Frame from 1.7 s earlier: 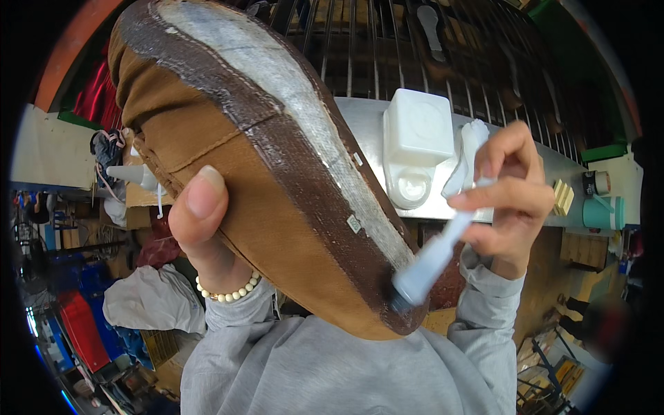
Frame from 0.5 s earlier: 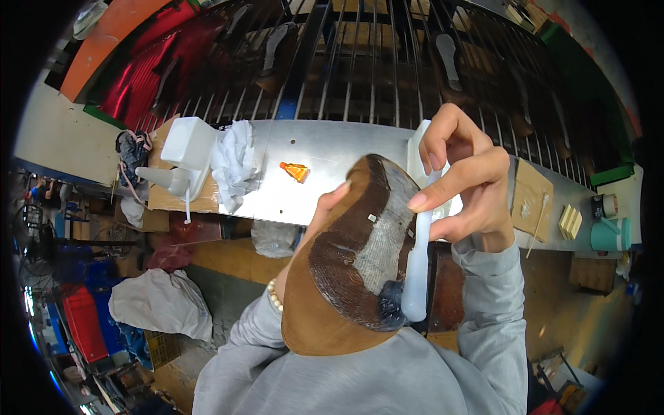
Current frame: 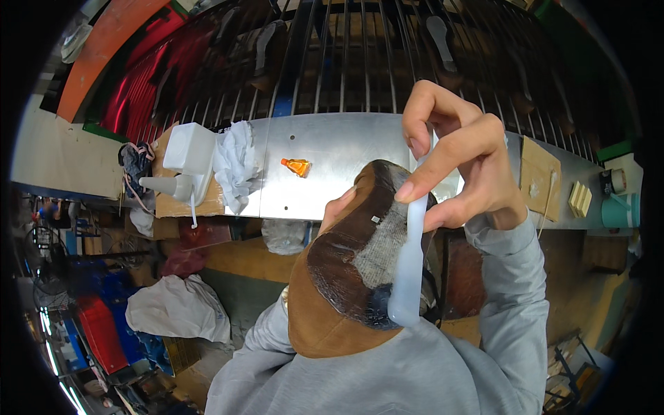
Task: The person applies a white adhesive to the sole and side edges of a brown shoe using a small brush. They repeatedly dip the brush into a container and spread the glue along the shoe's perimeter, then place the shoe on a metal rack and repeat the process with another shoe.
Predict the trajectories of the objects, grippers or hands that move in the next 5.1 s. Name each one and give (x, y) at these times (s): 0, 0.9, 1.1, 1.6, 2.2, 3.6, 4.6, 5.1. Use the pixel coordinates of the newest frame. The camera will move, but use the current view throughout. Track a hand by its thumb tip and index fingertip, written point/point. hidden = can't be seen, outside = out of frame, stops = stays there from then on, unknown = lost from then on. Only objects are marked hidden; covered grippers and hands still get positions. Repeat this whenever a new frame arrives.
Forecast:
brown suede shoe on a teal last: (353, 265) (365, 277) (330, 257) (172, 108) (313, 144) (384, 169) (351, 174) (359, 175)
small white brush with dark bristles: (412, 247) (420, 221) (472, 162) (459, 201) (463, 220) (506, 186) (473, 262) (445, 178)
left hand: (362, 194)/(405, 206) (256, 281)/(344, 220) (163, 284)/(218, 184) (124, 287)/(131, 82) (314, 210)/(219, 135) (401, 234)/(411, 320) (403, 210)/(425, 248) (368, 172)/(334, 163)
right hand: (420, 248)/(403, 193) (436, 205)/(430, 182) (477, 176)/(478, 156) (469, 209)/(477, 202) (454, 234)/(479, 190) (486, 182)/(523, 116) (457, 254)/(481, 201) (445, 197)/(456, 161)

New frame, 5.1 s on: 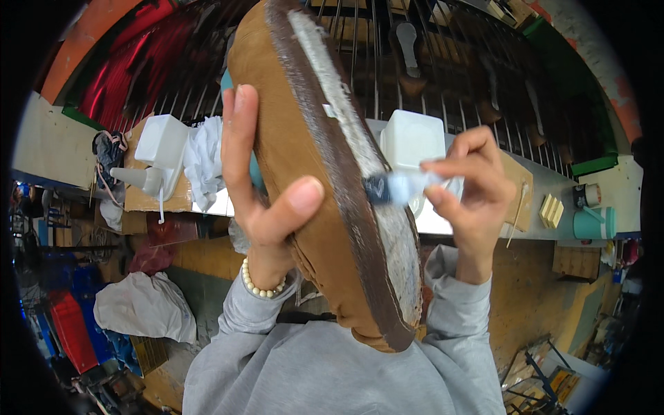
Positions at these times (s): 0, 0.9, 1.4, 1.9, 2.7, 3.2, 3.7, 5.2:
brown suede shoe on a teal last: (327, 176) (300, 167) (308, 171) (317, 176) (190, 200) (246, 193) (305, 188) (340, 216)
small white brush with dark bristles: (415, 184) (418, 219) (417, 216) (426, 241) (442, 193) (430, 213) (401, 239) (412, 205)
left hand: (337, 174)/(303, 162) (321, 166)/(291, 157) (320, 157)/(276, 125) (317, 154)/(256, 109) (234, 179)/(202, 120) (267, 151)/(224, 113) (283, 148)/(237, 111) (355, 203)/(301, 134)
right hand: (413, 203)/(426, 168) (413, 216)/(432, 165) (418, 219)/(438, 168) (425, 237)/(444, 191) (449, 210)/(460, 196) (439, 216)/(445, 211) (393, 254)/(413, 207) (396, 224)/(413, 169)

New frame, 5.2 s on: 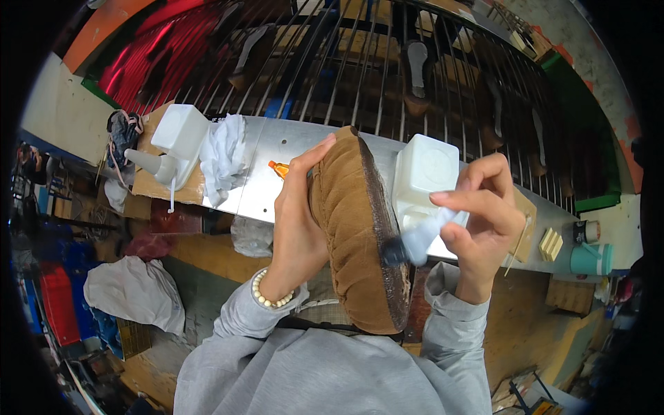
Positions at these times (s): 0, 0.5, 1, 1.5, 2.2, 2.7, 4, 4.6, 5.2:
brown suede shoe on a teal last: (358, 230) (357, 238) (366, 258) (335, 250) (329, 229) (243, 210) (355, 164) (368, 203) (316, 202)
small white brush with dark bristles: (431, 228) (433, 255) (425, 260) (410, 253) (517, 174) (475, 161) (476, 56) (492, 81) (441, 232)
white sole-shaped filler pad: (478, 194) (478, 194) (478, 194) (478, 194) (478, 194) (467, 207) (415, 211) (403, 200) (313, 171)
left hand: (373, 219)/(330, 146) (379, 248)/(350, 182) (379, 313)/(396, 222) (335, 292)/(364, 213) (229, 267)/(309, 179) (203, 170)/(263, 125) (271, 135)/(335, 119) (294, 161)/(349, 151) (258, 158)/(296, 142)
right hand: (414, 243)/(435, 195) (408, 259)/(431, 206) (419, 254)/(431, 202) (417, 254)/(413, 219) (489, 193)/(489, 187) (465, 176)/(470, 175) (407, 162)/(425, 122) (382, 175)/(463, 79) (450, 240)/(452, 230)

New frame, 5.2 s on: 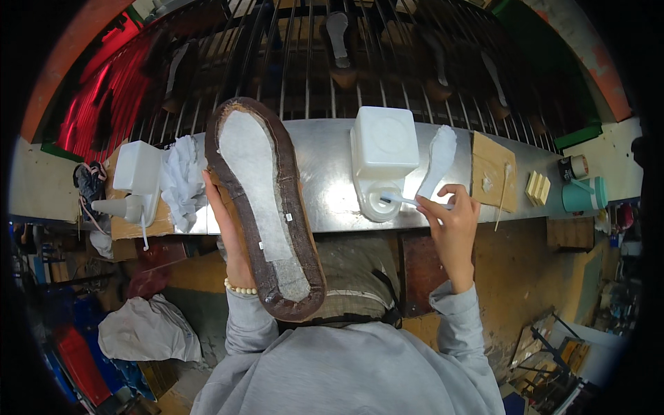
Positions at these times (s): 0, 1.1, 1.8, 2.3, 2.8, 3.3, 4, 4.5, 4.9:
brown suede shoe on a teal last: (265, 207) (326, 207) (275, 191) (231, 87) (244, 58) (250, 10) stops
small white brush with dark bristles: (413, 202) (397, 106) (365, 258) (481, 177) (459, 153) (461, 162) (435, 201) (407, 203) (412, 209)
white sole-shaped filler pad: (254, 176) (343, 206) (274, 160) (232, 66) (245, 46) (251, 4) stops
brown suede shoe on a teal last: (339, 48) (339, 48) (339, 48) (339, 48) (339, 48) (329, 28) (243, 127) (189, 213) (221, 210)
left hand: (199, 179)/(236, 151) (215, 215)/(274, 176) (204, 155)/(256, 133) (227, 82)/(248, 75) (205, 59)/(232, 80) (348, 77)/(326, 38) (197, 132)/(282, 87) (160, 180)/(229, 148) (154, 206)/(206, 156)
right hand: (425, 208)/(424, 198) (421, 137)/(432, 97) (373, 258)/(368, 237) (473, 188)/(474, 181) (457, 161)/(459, 152) (461, 170)/(464, 162) (445, 209)/(445, 203) (413, 211)/(417, 200) (430, 209)/(433, 204)

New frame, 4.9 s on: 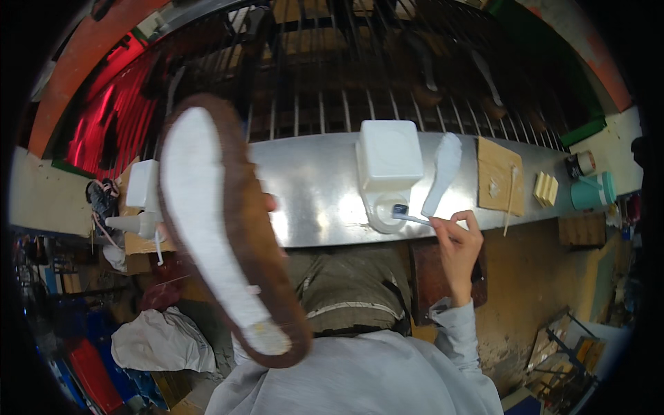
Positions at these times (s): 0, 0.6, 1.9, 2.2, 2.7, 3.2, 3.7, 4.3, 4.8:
small white brush with dark bristles: (418, 219) (358, 253) (426, 218) (383, 253) (372, 190) (393, 124) (424, 211) (416, 253) (410, 260)
brown suede shoe on a teal last: (230, 228) (278, 221) (251, 220) (257, 207) (285, 201) (314, 212) (318, 213) (301, 207) (281, 217)
left hand: (167, 224)/(216, 175) (213, 231)/(267, 177) (213, 233)/(241, 176) (280, 272)/(292, 189) (342, 331)/(307, 201) (348, 344)/(330, 223) (350, 348)/(326, 203) (345, 347)/(306, 182) (344, 331)/(295, 174)
right hand: (436, 219)/(438, 213) (384, 224)/(384, 191) (433, 223)/(436, 213) (388, 262)/(406, 220) (375, 214)/(398, 158) (414, 152)/(436, 113) (408, 213)/(438, 145) (407, 256)/(421, 193) (408, 265)/(414, 206)

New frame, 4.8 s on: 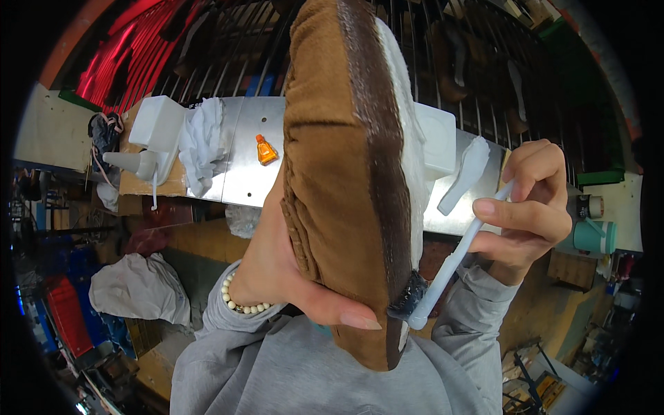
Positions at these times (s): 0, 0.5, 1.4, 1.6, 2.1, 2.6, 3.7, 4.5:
small white brush with dark bristles: (454, 259) (441, 285) (420, 227) (427, 204) (445, 278) (412, 261) (402, 267) (388, 262)
brown suede shoe on a teal last: (351, 182) (319, 181) (296, 181) (309, 190) (303, 204) (323, 258) (331, 283) (337, 287)
left hand: (362, 322)/(345, 136) (325, 311)/(326, 150) (265, 221)/(263, 133) (284, 253)/(287, 137) (222, 175)/(284, 133) (290, 169)/(350, 167) (350, 203)/(398, 216) (335, 230)/(383, 235)
right hand: (446, 263)/(476, 204) (429, 292)/(448, 247) (421, 236)/(444, 192) (431, 214)/(455, 168) (432, 282)/(454, 233) (402, 262)/(412, 211) (407, 277)/(400, 213) (399, 251)/(390, 213)

